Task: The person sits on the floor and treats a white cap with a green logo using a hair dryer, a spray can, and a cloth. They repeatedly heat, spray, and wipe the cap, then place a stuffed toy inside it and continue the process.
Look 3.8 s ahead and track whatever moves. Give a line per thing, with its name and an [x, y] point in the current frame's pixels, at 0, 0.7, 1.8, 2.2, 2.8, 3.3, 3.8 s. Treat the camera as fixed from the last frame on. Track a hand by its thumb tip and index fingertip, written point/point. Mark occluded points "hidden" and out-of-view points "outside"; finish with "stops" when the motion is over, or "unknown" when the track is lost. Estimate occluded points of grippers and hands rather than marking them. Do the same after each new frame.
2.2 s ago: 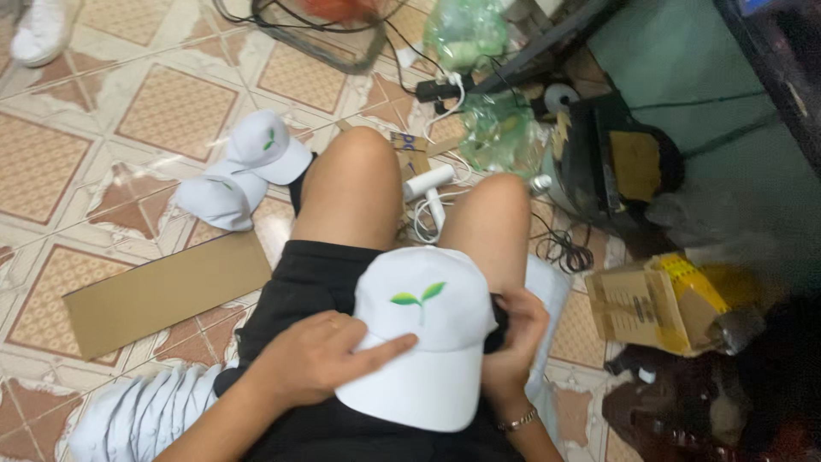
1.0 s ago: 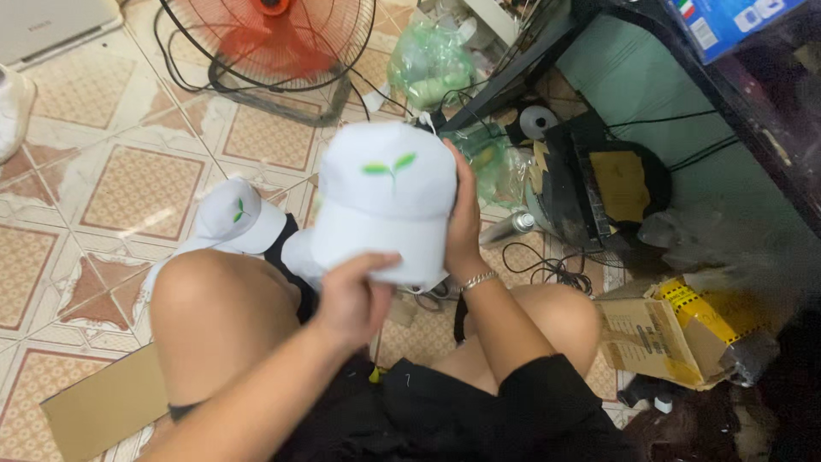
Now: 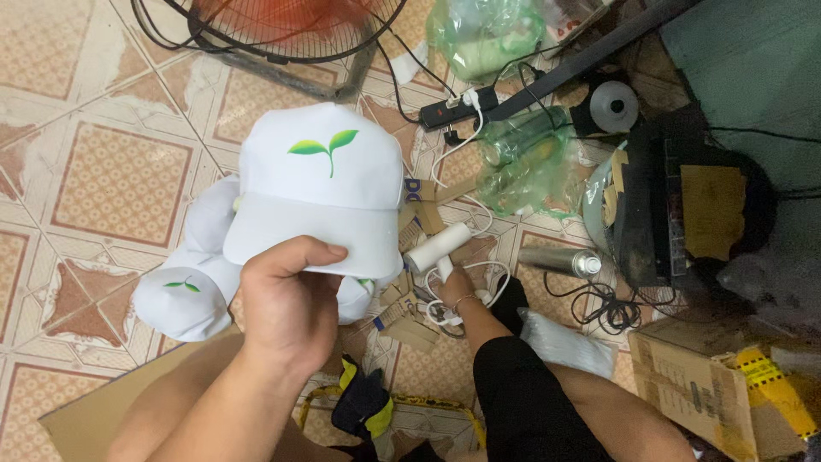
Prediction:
white cap with green sprout logo: [318, 190] [393, 201] [415, 186] [437, 197] [456, 219] [493, 240] [490, 242]
white handheld dryer (steamer): [439, 252] [569, 251] [635, 327] [596, 331] [636, 362] [574, 325] [610, 322]
green striped watermelon plush toy: hidden hidden hidden [316, 159] [340, 169] [402, 177] [399, 186]
left hand: [332, 250]/[323, 205] [382, 287]/[389, 227] [399, 291]/[399, 218] [423, 301]/[417, 226] [439, 311]/[438, 233] [466, 335]/[471, 284] [472, 347]/[479, 305]
right hand: [434, 275]/[449, 265] [545, 313]/[528, 307] [583, 378]/[582, 365] [561, 373]/[560, 350] [622, 379]/[583, 365] [556, 348]/[540, 362] [593, 349]/[580, 353]

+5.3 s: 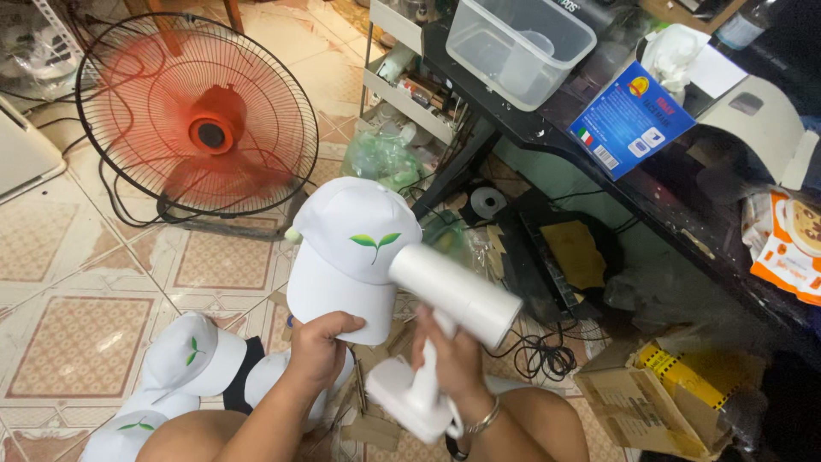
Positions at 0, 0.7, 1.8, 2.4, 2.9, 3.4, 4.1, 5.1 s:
white cap with green sprout logo: [351, 258] [353, 260] [348, 267] [324, 266] [310, 270] [323, 267] [348, 278] [351, 299]
white handheld dryer (steamer): [448, 309] [472, 289] [461, 303] [470, 294] [445, 318] [463, 304] [437, 315] [417, 325]
green striped watermelon plush toy: [294, 235] hidden [294, 234] [291, 208] [283, 209] [304, 206] [322, 254] [328, 269]
left hand: [353, 322]/[354, 293] [334, 320]/[342, 283] [336, 326]/[343, 300] [270, 322]/[289, 298] [255, 320]/[277, 295] [262, 327]/[289, 286] [330, 335]/[345, 307] [321, 341]/[347, 314]
right hand: [417, 314]/[416, 327] [439, 296]/[437, 305] [433, 309]/[433, 310] [440, 310]/[440, 311] [422, 335]/[420, 330] [434, 324]/[431, 324] [409, 334]/[413, 336] [408, 349]/[403, 324]

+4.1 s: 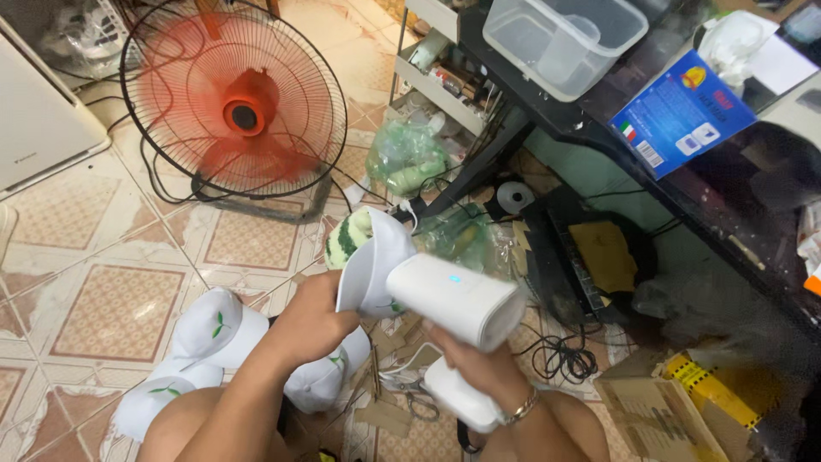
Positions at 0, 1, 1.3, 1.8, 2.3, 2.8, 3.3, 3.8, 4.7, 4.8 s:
white cap with green sprout logo: [373, 264] [374, 286] [373, 288] [367, 291] [366, 290] [363, 299] [363, 285] [370, 283] stops
white handheld dryer (steamer): [458, 309] [437, 318] [451, 303] [429, 326] [434, 320] [437, 312] [428, 329] [445, 314] [454, 303] [448, 311]
green striped watermelon plush toy: [349, 239] [354, 254] [354, 251] [351, 261] [349, 256] [352, 261] [345, 259] [346, 254] [346, 246] [348, 248]
left hand: [352, 319]/[368, 293] [342, 324]/[369, 301] [343, 325]/[366, 296] [336, 332]/[358, 311] [341, 327]/[363, 303] [336, 330]/[358, 307] [340, 329]/[350, 310] [342, 326]/[352, 305] [346, 322]/[367, 303] [346, 325]/[369, 305]
right hand: [428, 326]/[432, 329] [426, 341]/[423, 315] [429, 334]/[426, 308] [429, 346]/[421, 315] [431, 350]/[424, 317] [436, 346]/[429, 310] [435, 358]/[426, 318] [436, 344]/[430, 312] [441, 331]/[438, 315] [432, 327]/[430, 300]

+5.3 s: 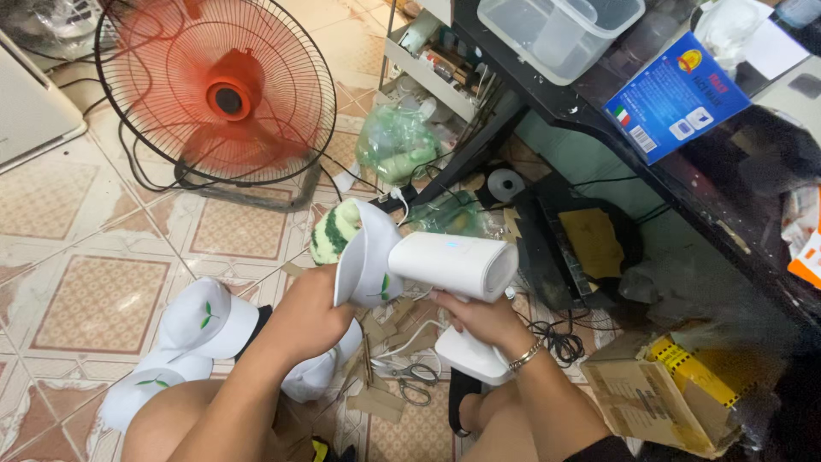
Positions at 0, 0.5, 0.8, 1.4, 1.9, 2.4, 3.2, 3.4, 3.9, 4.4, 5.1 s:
white cap with green sprout logo: [369, 257] [366, 237] [364, 236] [359, 231] [360, 242] [359, 239] [357, 238] [359, 237] [365, 239] [386, 245] [412, 255]
white handheld dryer (steamer): [457, 278] [459, 285] [461, 286] [460, 277] [456, 286] [469, 274] [456, 296] [469, 280] [539, 267] [537, 262] [520, 269]
green striped watermelon plush toy: [335, 232] [335, 210] [334, 205] hidden hidden hidden hidden hidden hidden [335, 204] [372, 216]
left hand: [345, 308]/[359, 286] [342, 292]/[350, 275] [342, 293]/[346, 273] [352, 273]/[356, 248] [345, 292]/[362, 258] [338, 288]/[353, 245] [330, 288]/[350, 236] [328, 291]/[348, 238] [341, 304]/[356, 252] [368, 330]/[380, 265] [387, 351]/[388, 252]
right hand: [429, 306]/[433, 303] [434, 297]/[437, 295] [435, 299]/[439, 295] [428, 288]/[429, 291] [428, 292]/[430, 292] [432, 285]/[435, 292] [429, 299]/[430, 300] [435, 292]/[433, 301] [503, 262]/[503, 265] [510, 252]/[497, 238] [496, 260]/[475, 258]

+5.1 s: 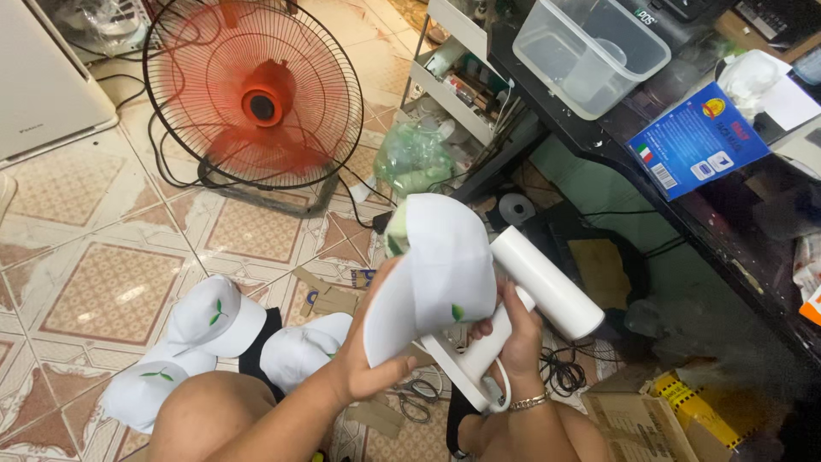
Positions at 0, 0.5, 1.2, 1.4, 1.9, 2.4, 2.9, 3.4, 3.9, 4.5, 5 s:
white cap with green sprout logo: [434, 272] [425, 264] [428, 275] [427, 267] [445, 271] [438, 272] [405, 282] [395, 262] [392, 254] stops
white handheld dryer (steamer): [534, 294] [531, 300] [514, 301] [514, 302] [503, 300] [495, 301] [501, 319] [466, 331] [468, 310] [464, 308] [451, 323]
green striped watermelon plush toy: [398, 231] [386, 221] [392, 243] [385, 237] [400, 250] [392, 246] [365, 246] [356, 239] [343, 237] stops
left hand: [403, 364]/[410, 267] [401, 341]/[411, 283] [397, 341]/[418, 280] [403, 342]/[418, 270] [413, 365]/[438, 294] [413, 359]/[417, 257] [379, 319]/[370, 245] stops
right hand: [511, 283]/[489, 280] [504, 289]/[490, 291] [484, 292]/[483, 302] [484, 292]/[479, 297] [477, 295]/[465, 297] [465, 295]/[457, 297] [465, 312]/[458, 327] [435, 337]/[431, 332] [433, 323]/[432, 329] [432, 323]/[431, 333] [424, 328]/[422, 337]

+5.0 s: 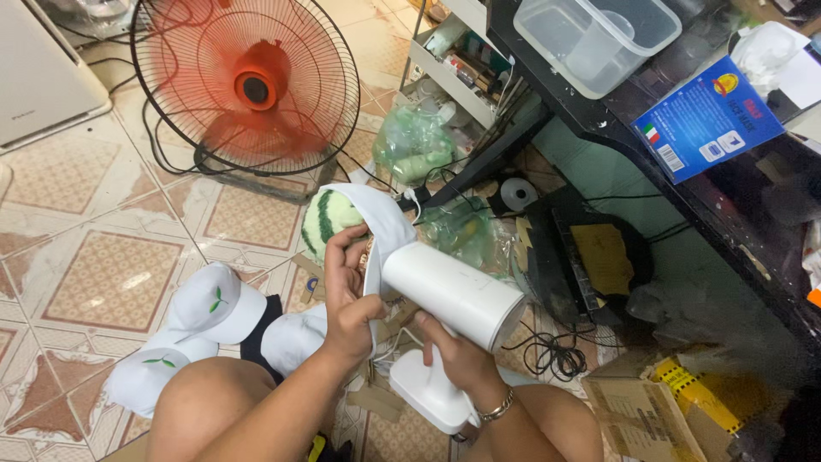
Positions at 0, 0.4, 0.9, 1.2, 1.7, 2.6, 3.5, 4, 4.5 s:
white cap with green sprout logo: [382, 236] [380, 239] [385, 242] [388, 243] [395, 228] [407, 256] [388, 266] [366, 248] [372, 252]
white handheld dryer (steamer): [450, 308] [453, 305] [466, 295] [481, 288] [464, 309] [490, 286] [502, 281] [517, 296] [526, 288]
green striped watermelon plush toy: [332, 222] [326, 224] [334, 218] [339, 216] [354, 209] [379, 221] [364, 223] [291, 206] [300, 207]
left hand: [376, 306]/[367, 227] [372, 302]/[362, 228] [366, 304]/[364, 227] [364, 307]/[367, 225] [375, 310]/[390, 224] [394, 307]/[392, 274] [351, 279]/[365, 260] [294, 250]/[320, 225] [296, 247]/[328, 225]
right hand: [424, 313]/[421, 322] [423, 312]/[425, 314] [434, 308]/[433, 316] [442, 304]/[442, 317] [440, 312]/[442, 298] [451, 307]/[456, 311] [474, 300]/[473, 308] [489, 312]/[483, 302] [493, 305]/[485, 300]

